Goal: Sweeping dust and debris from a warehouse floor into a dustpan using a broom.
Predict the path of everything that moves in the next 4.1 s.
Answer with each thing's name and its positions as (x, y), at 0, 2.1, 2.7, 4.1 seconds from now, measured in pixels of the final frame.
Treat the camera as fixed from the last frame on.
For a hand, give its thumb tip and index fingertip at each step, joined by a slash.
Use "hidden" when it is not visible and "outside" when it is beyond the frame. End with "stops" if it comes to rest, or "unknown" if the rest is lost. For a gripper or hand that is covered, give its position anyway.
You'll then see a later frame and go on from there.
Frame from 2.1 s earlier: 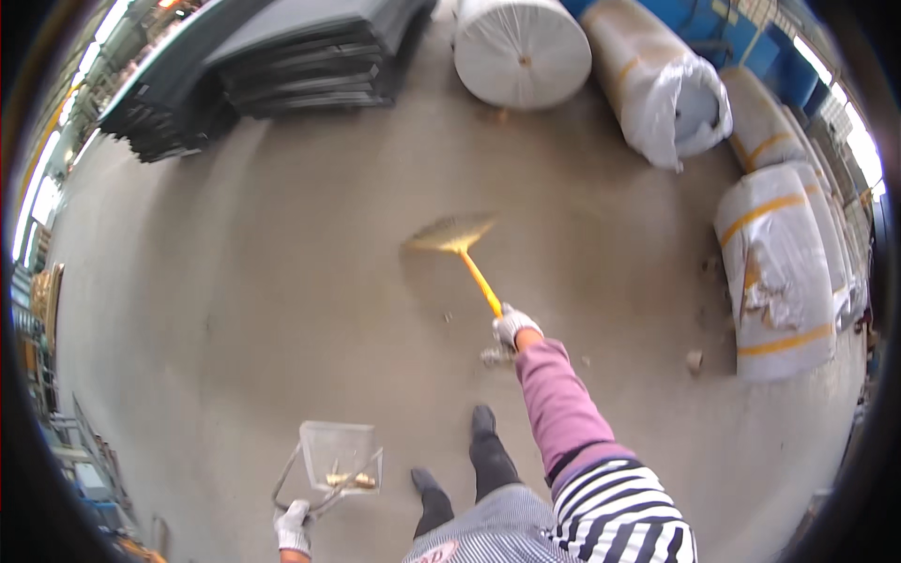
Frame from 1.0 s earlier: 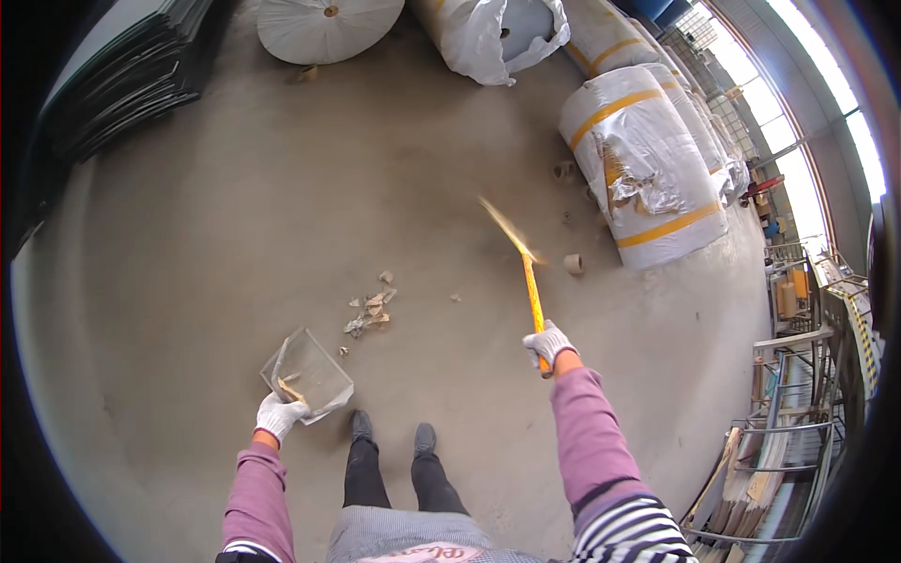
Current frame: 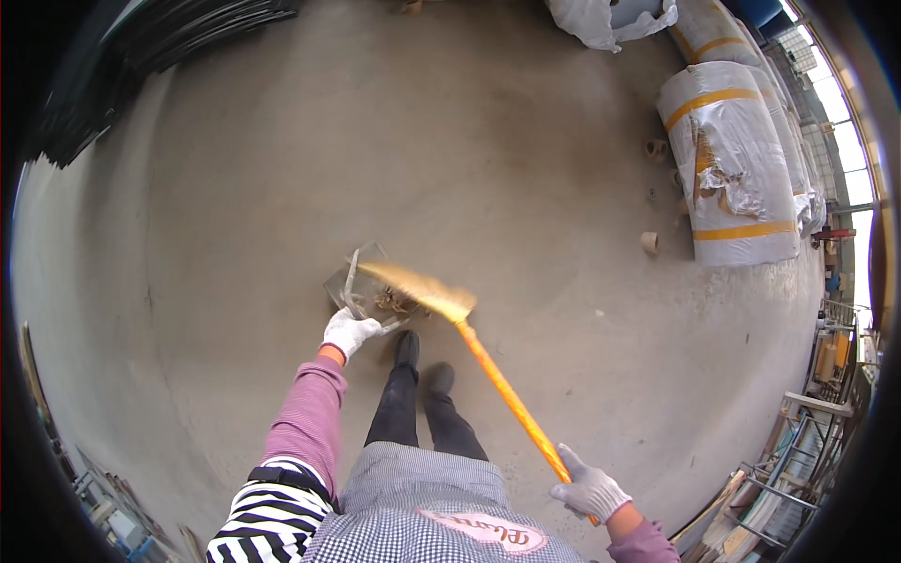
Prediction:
straw broom with orange handle: (463, 328) (591, 441) (664, 497) (761, 421)
gray long-handled dustpan: (374, 289) (477, 337) (534, 297) (745, 327)
pile of paper and cardboard scraps: (396, 300) (440, 322) hidden (701, 323)
left hand: (378, 325)/(369, 318) (405, 325)/(402, 321) (537, 228)/(522, 230) (756, 299)/(754, 301)
right hand: (557, 490)/(567, 450) (558, 547)/(560, 544) (631, 522)/(627, 529) (753, 439)/(751, 440)

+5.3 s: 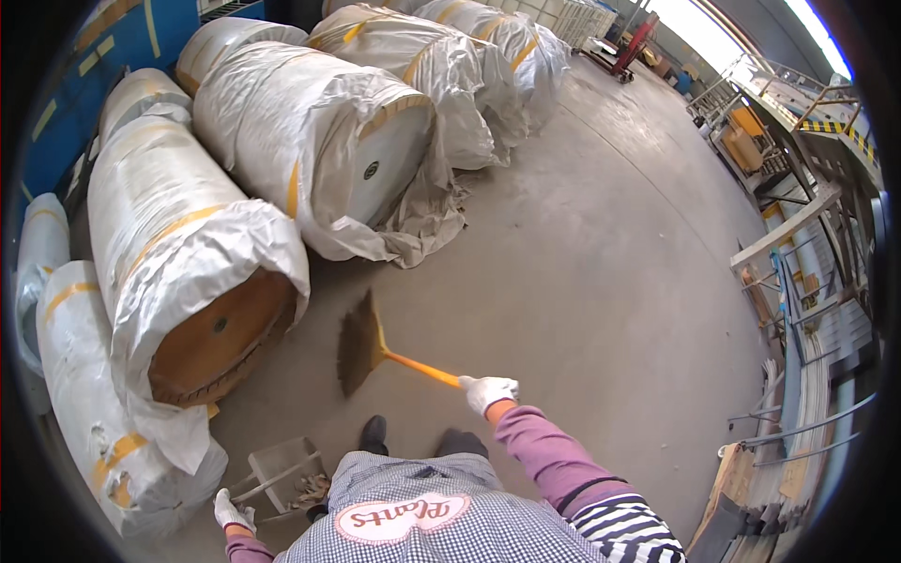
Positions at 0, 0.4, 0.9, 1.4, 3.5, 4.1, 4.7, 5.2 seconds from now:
straw broom with orange handle: (390, 355) (549, 243) (505, 188) (547, 186) (611, 482) (645, 488) (731, 466) outside
gray long-handled dustpan: (290, 476) (323, 383) (426, 300) (458, 231) hidden (695, 343) (691, 346) (701, 373)
pile of paper and cardboard scraps: (311, 491) (343, 398) (439, 318) (471, 248) hidden (687, 346) hidden hidden
crumpled brown paper scrap: hidden (556, 230) (673, 287) stops
left hand: (223, 488)/(226, 491) (259, 415)/(263, 423) (352, 306)/(350, 316) (418, 221)/(414, 230) unknown
right hand: (466, 384)/(476, 388) (605, 285)/(604, 282) (561, 222)/(557, 220) (612, 221)/(605, 222) (616, 447)/(612, 448) (647, 459)/(648, 455) (716, 464)/(713, 467) outside

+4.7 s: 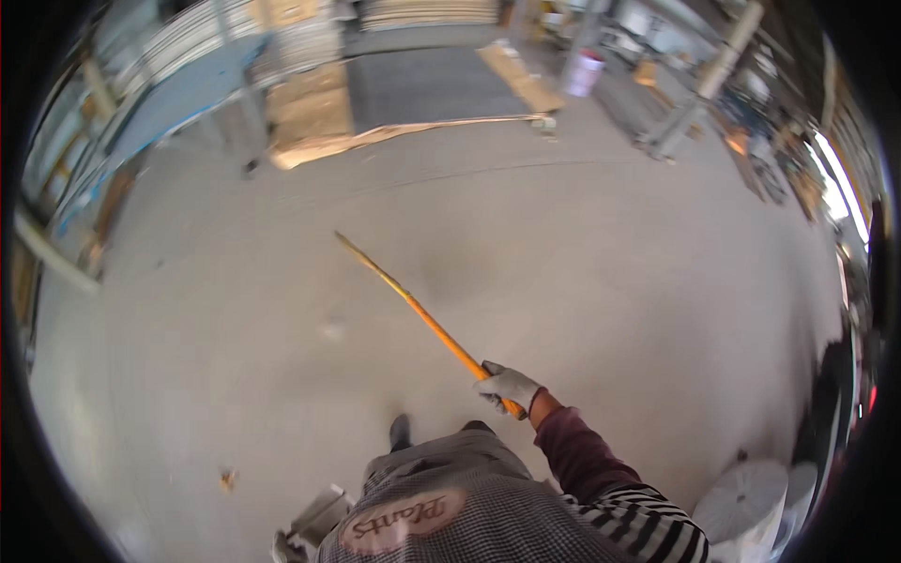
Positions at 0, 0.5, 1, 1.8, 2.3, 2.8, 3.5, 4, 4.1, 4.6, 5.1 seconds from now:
straw broom with orange handle: (415, 304) (634, 284) (535, 224) (426, 123) (343, 142) (309, 148) (195, 229) (183, 168) (168, 171) (146, 181) (104, 249)
gray long-handled dustpan: (321, 518) (319, 468) (320, 411) (349, 394) (335, 361) (367, 357) (326, 393) (284, 336) (282, 331) (234, 316) (219, 303)
pile of paper and cardboard scraps: hidden hidden hidden (368, 383) (359, 349) (377, 341) (336, 372) (291, 320) (287, 315) (251, 300) (221, 286)
left hand: (272, 532)/(279, 540) (226, 450)/(233, 461) (210, 413)/(220, 416) (296, 479)/(305, 476) (300, 438)/(312, 436) (372, 457)/(380, 450) (352, 447)/(362, 440) (279, 399)/(290, 391) (281, 398)/(292, 385) (238, 358)/(245, 348) (237, 259)/(242, 260)
right hand: (474, 386)/(477, 382) (613, 309)/(614, 314) (556, 278)/(555, 276) (444, 154)/(446, 155) (374, 166)/(377, 164) (367, 137)/(371, 132) (247, 191)/(253, 183) (214, 161)/(216, 157) (203, 154)/(206, 150) (162, 184)/(162, 181) (110, 230)/(111, 227)

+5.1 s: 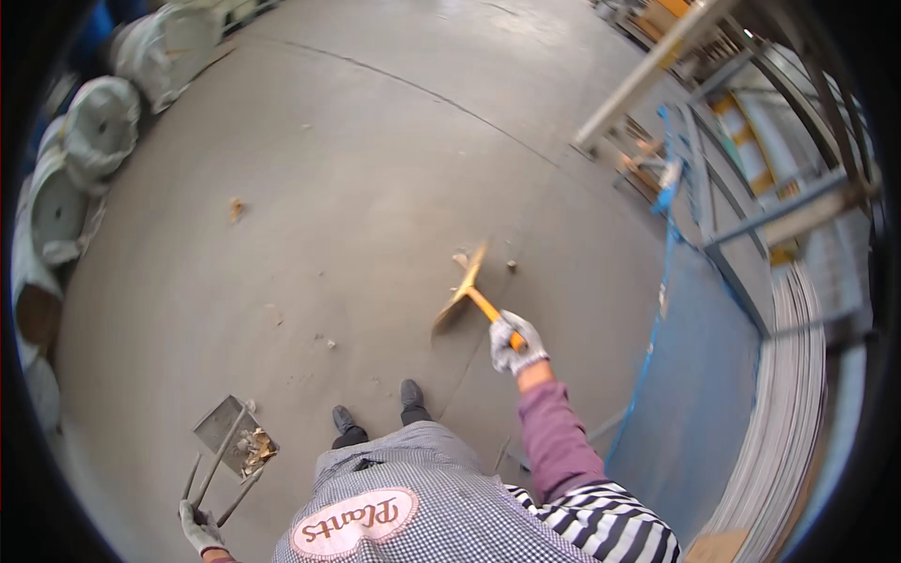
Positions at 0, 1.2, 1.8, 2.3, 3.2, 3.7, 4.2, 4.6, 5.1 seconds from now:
straw broom with orange handle: (472, 293) (288, 345) (433, 160) (578, 279) (375, 128) (145, 251) (249, 108) (331, 36) (172, 72)
gray long-handled dustpan: (235, 436) (296, 514) (281, 482) (271, 399) (231, 414) (209, 437) (173, 363) (149, 260) (129, 199)
pile of paper and cardboard scraps: (255, 449) (313, 507) (305, 482) (293, 414) (257, 411) (228, 428) (193, 356) (166, 253) (142, 195)
left hand: (183, 505)/(187, 505) outside (226, 559)/(237, 560) (208, 442)/(209, 445) (178, 470)/(184, 478) (178, 490)/(183, 495) (129, 422)/(133, 426) (88, 308)/(92, 312) (95, 229)/(98, 231)
right hand: (499, 321)/(498, 329) (360, 319)/(357, 313) (504, 184)/(504, 181) (660, 324)/(658, 320) (482, 165)/(475, 167) (198, 208)/(201, 215) (296, 89)/(301, 93) (360, 37)/(367, 41) (205, 60)/(211, 63)

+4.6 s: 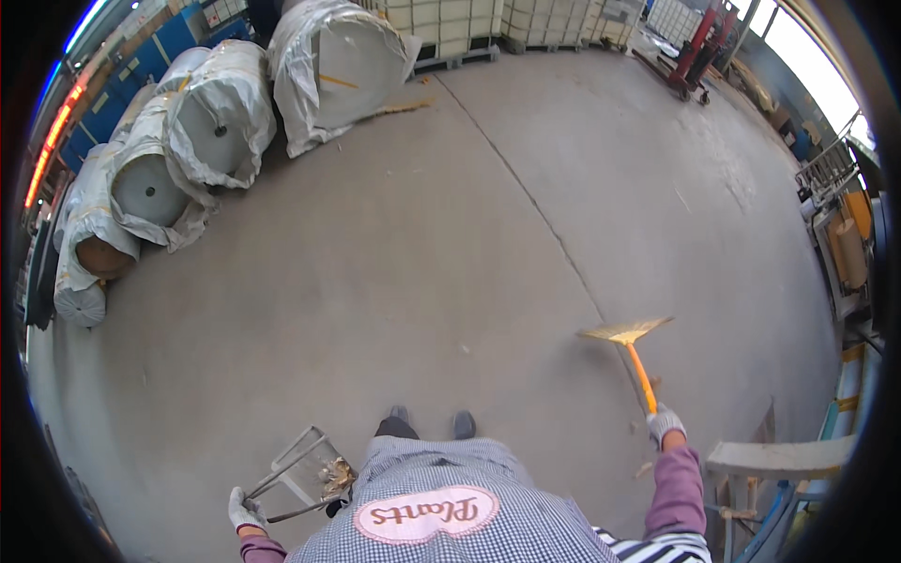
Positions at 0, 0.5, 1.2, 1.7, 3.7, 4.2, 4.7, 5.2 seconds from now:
straw broom with orange handle: (631, 348) (415, 193) (347, 128) (484, 208) (536, 269) (456, 220) (492, 125) (462, 56)
gray long-handled dustpan: (314, 467) (306, 368) (298, 273) (305, 305) (289, 327) (283, 372) (341, 292) (382, 177)
pile of paper and cardboard scraps: (336, 476) (326, 411) (319, 304) (323, 327) (301, 346) (299, 393) (360, 309) (394, 196)
left hand: (233, 488)/(239, 493) (244, 369)/(248, 374) (241, 272)/(245, 278) (241, 282)/(243, 288) (222, 325)/(221, 327) (235, 351)/(234, 353) (289, 263)/(285, 266) (361, 149)/(355, 154)
right hand: (649, 414)/(651, 406) (474, 261)/(480, 252) (375, 151)/(379, 154) (512, 258)/(521, 257) (556, 371)/(562, 366) (507, 290)/(513, 281) (546, 176)/(550, 175) (507, 80)/(510, 82)

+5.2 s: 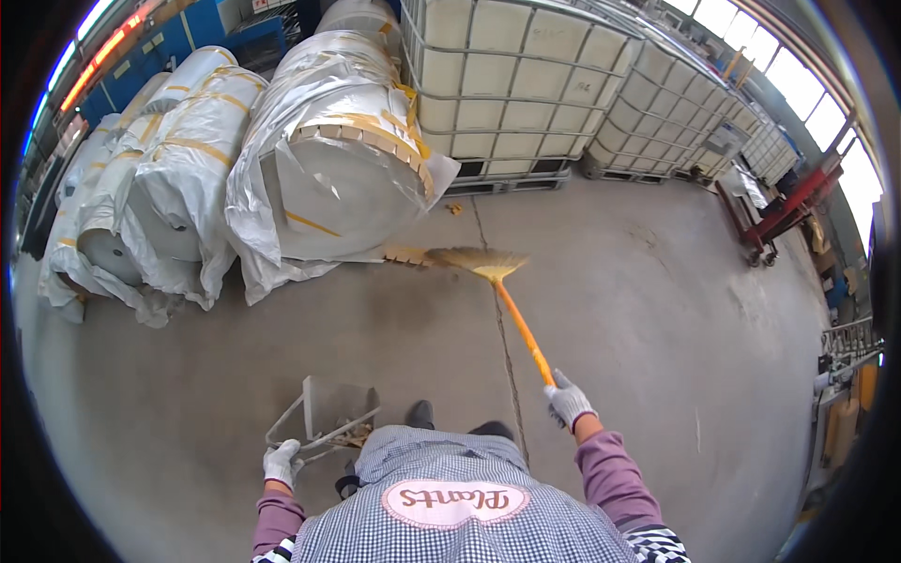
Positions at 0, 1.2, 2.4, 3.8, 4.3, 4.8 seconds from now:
straw broom with orange handle: (498, 284) (579, 253) (588, 282) (600, 253) (613, 277) (681, 386)
gray long-handled dustpan: (339, 414) (383, 316) stops
pile of paper and cardboard scraps: (352, 435) (389, 345) stops
crumpled wad of yellow tape: (453, 210) (453, 210) (453, 210) (506, 257) (576, 256) (680, 323)
left hand: (295, 444)/(288, 442) (338, 316)/(317, 317) (426, 287)/(430, 289) (519, 227)/(518, 229) (616, 225)/(615, 228) (654, 261)/(650, 252)
right hand: (550, 388)/(557, 371) (599, 319)/(600, 327) (562, 359)/(560, 364) (585, 321)/(583, 330) (605, 358)/(600, 371) (635, 434)/(625, 443)

